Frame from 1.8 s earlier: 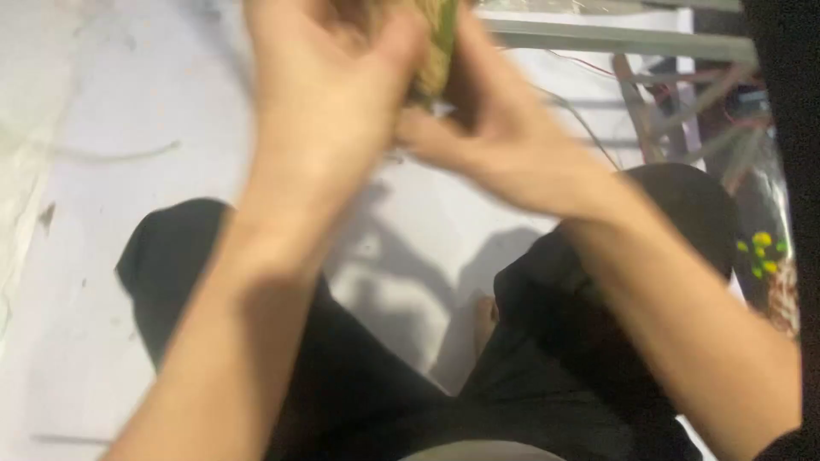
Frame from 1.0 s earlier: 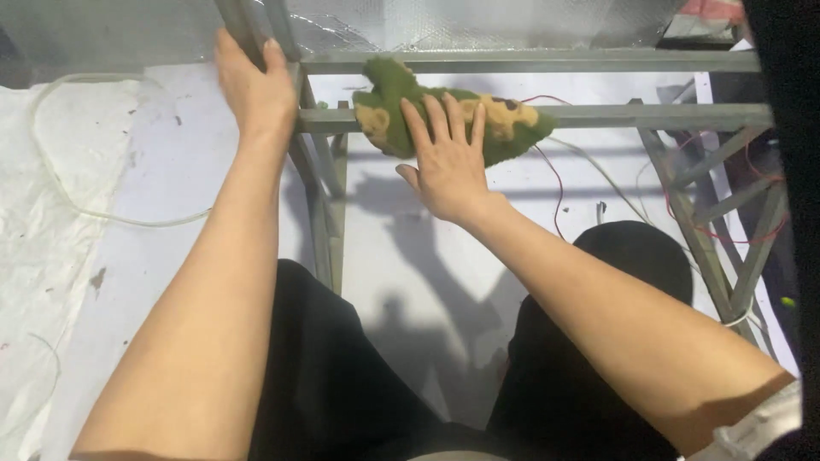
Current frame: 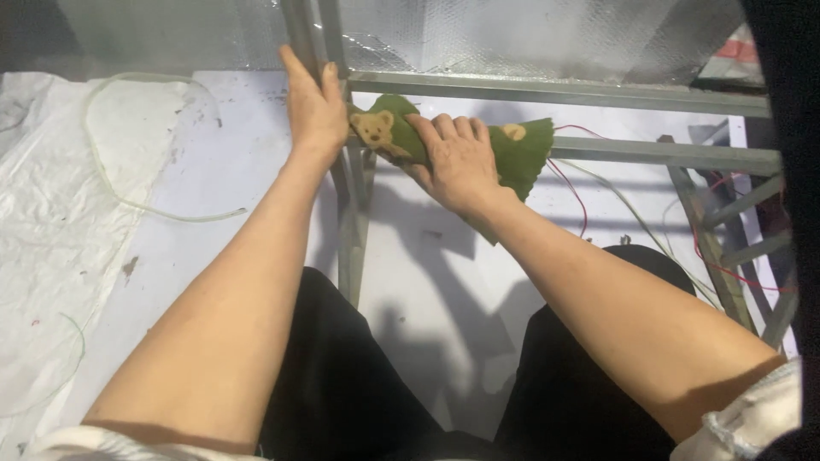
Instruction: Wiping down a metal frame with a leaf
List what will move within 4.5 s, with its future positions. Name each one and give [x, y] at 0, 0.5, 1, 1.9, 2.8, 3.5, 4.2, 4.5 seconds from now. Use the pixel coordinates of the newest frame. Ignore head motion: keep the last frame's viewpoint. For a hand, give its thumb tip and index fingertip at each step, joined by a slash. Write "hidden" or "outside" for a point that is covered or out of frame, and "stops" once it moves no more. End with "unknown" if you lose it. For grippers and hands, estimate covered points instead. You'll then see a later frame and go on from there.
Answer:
green cloth with bear print: [464, 151] [582, 168] [633, 174] [446, 155] [625, 174] [452, 167] stops
left hand: [328, 65]/[284, 45] [328, 66]/[284, 45] [325, 67]/[288, 46] [328, 68]/[286, 47] [324, 70]/[286, 49] [327, 69]/[314, 68] [337, 77]/[324, 74] [334, 80]/[308, 56]
right hand: [409, 165]/[412, 118] [537, 172]/[545, 127] [575, 174]/[594, 134] [388, 174]/[384, 119] [569, 194]/[581, 141] [364, 172]/[384, 127] [364, 164]/[389, 141] [370, 166]/[398, 142]

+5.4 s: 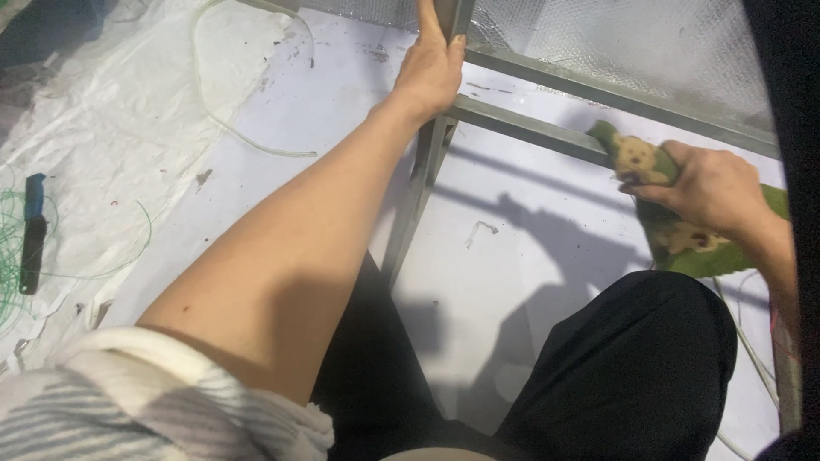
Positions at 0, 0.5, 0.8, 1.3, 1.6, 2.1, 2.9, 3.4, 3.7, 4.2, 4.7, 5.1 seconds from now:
green cloth with bear print: [692, 207] [785, 247] [719, 211] [580, 160] [730, 214] [549, 161] [643, 185] [688, 199] [554, 161] [544, 154] [623, 183] [722, 211]
left hand: [455, 40]/outside [456, 39]/outside [454, 38]/outside [459, 38]/outside [456, 39]/outside [459, 35]/[445, 19] [457, 38]/[439, 4] [456, 37]/[442, 13] [460, 36]/[446, 22] [458, 37]/outside [458, 40]/outside [458, 40]/outside
right hand: [626, 192]/[666, 181] [743, 228]/[770, 204] [640, 196]/[663, 164] [520, 160]/[526, 105] [647, 200]/[676, 151] [471, 159]/[493, 89] [575, 178]/[586, 122] [611, 180]/[635, 146] [477, 148]/[495, 98] [471, 127]/[481, 105] [554, 161]/[574, 131] [652, 193]/[677, 168]

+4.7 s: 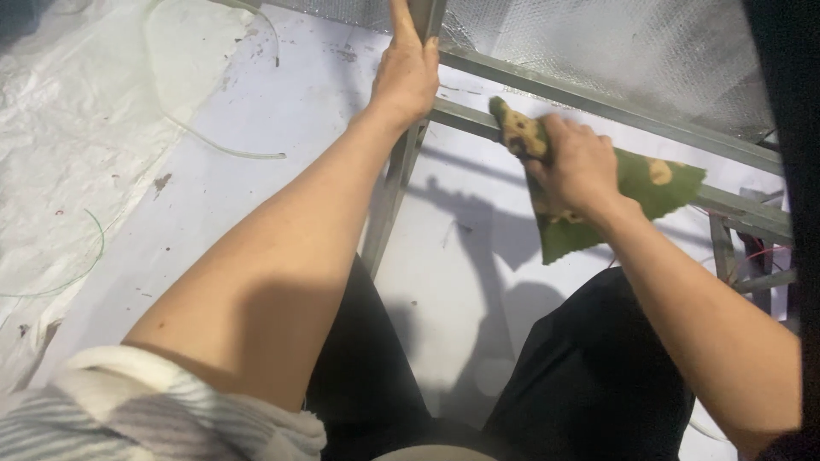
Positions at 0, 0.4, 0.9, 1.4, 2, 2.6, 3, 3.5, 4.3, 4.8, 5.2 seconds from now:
green cloth with bear print: [589, 182] [678, 206] [711, 225] [739, 240] [530, 161] [584, 176] [780, 246] [781, 246] [811, 248] outside [812, 246]
left hand: [429, 42]/outside [429, 42]/outside [431, 40]/outside [428, 38]/[413, 9] [430, 38]/[416, 29] [431, 41]/outside [420, 35]/outside [405, 34]/outside [563, 102]/[571, 62] [596, 123]/[568, 140] [600, 128]/[571, 149]
right hand: [525, 162]/[543, 132] [615, 191]/[637, 166] unknown

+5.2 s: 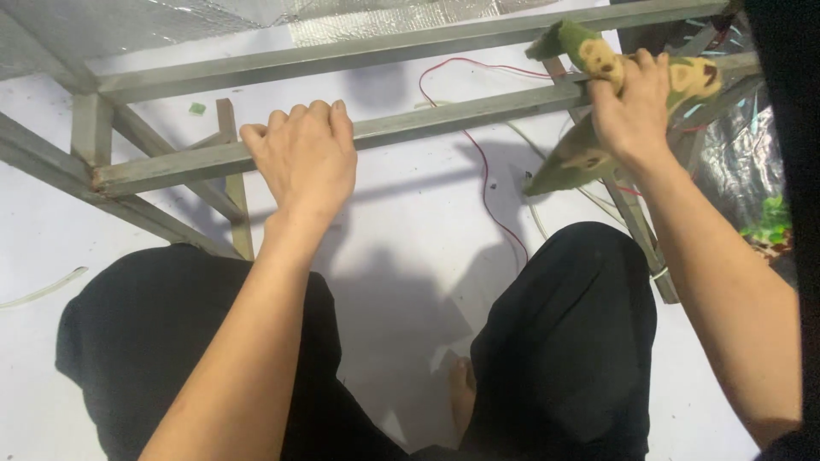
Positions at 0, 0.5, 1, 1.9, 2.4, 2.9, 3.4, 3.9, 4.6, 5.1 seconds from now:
green cloth with bear print: [615, 102] [607, 105] [594, 108] [434, 132] [338, 156] [268, 72] [205, 92] [210, 87] [402, 65] [459, 61]
left hand: [334, 104]/[328, 137] [331, 106]/[329, 137] [333, 105]/[329, 131] [334, 108]/[327, 122] [197, 137]/[194, 83] [136, 165]/[117, 122] [142, 172]/[93, 130] [171, 139]/[129, 111] [177, 140]/[164, 123] [176, 139]/[178, 140]
right hand: [621, 79]/[625, 67] [608, 50]/[620, 45] [584, 55]/[579, 63] [375, 122]/[387, 107] [297, 157]/[291, 116] outside/[262, 4] [156, 109]/[117, 60] [194, 101]/[132, 57] [396, 73]/[369, 29] [442, 81]/[435, 21]

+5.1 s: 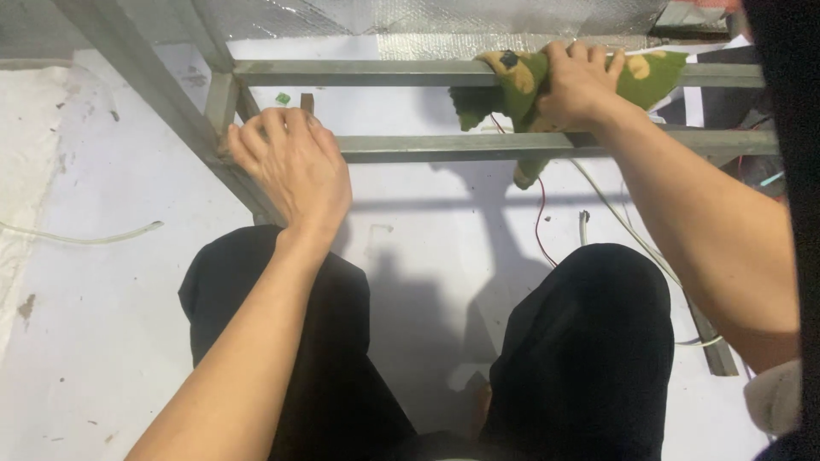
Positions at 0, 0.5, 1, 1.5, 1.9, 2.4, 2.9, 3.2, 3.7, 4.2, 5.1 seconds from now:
green cloth with bear print: [557, 96] [423, 94] [321, 95] [331, 89] [394, 90] [511, 94] [622, 95] [667, 95] [662, 95] [624, 98] [466, 100]
left hand: [308, 125]/[306, 126] [307, 125]/[301, 129] [291, 127]/[290, 138] [296, 124]/[294, 138] [302, 124]/[299, 136] [303, 126]/[303, 138] [310, 126]/[308, 140] [311, 127]/[312, 140] [312, 125]/[312, 140] [306, 127]/[306, 140] [301, 129]/[299, 138]
right hand: [537, 112]/[542, 57] [405, 108]/[400, 59] [272, 93]/[251, 51] [298, 90]/[270, 49] [377, 91]/[352, 52] [491, 103]/[481, 55] [597, 106]/[599, 55] [640, 107]/[648, 54] [646, 108]/[658, 60] [584, 117]/[615, 48] [430, 118]/[432, 44]

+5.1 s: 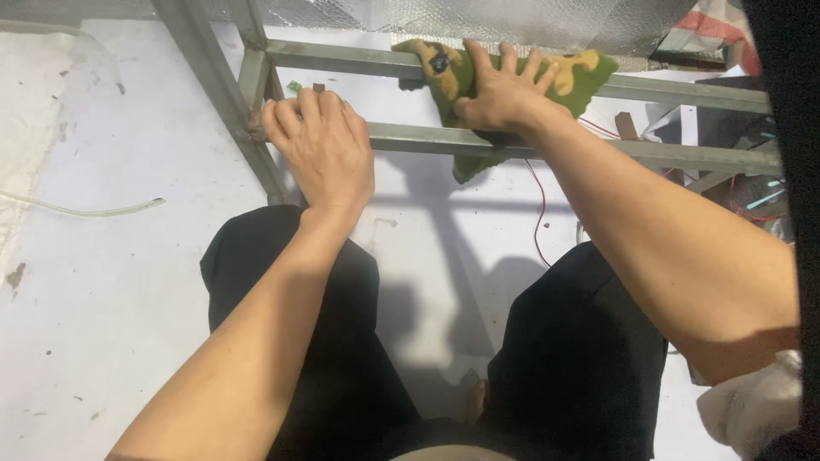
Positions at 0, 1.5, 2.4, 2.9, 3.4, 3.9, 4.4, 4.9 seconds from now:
green cloth with bear print: [497, 96] [466, 89] [648, 115] [666, 125] [635, 112] [537, 100] [430, 92] [388, 83]
right hand: [461, 110]/[467, 39] [450, 91]/[437, 45] [650, 92]/[645, 63] [718, 85]/[713, 69] [648, 72]/[659, 58] [513, 66]/[518, 45] [385, 68]/[389, 35] [336, 71]/[324, 24]

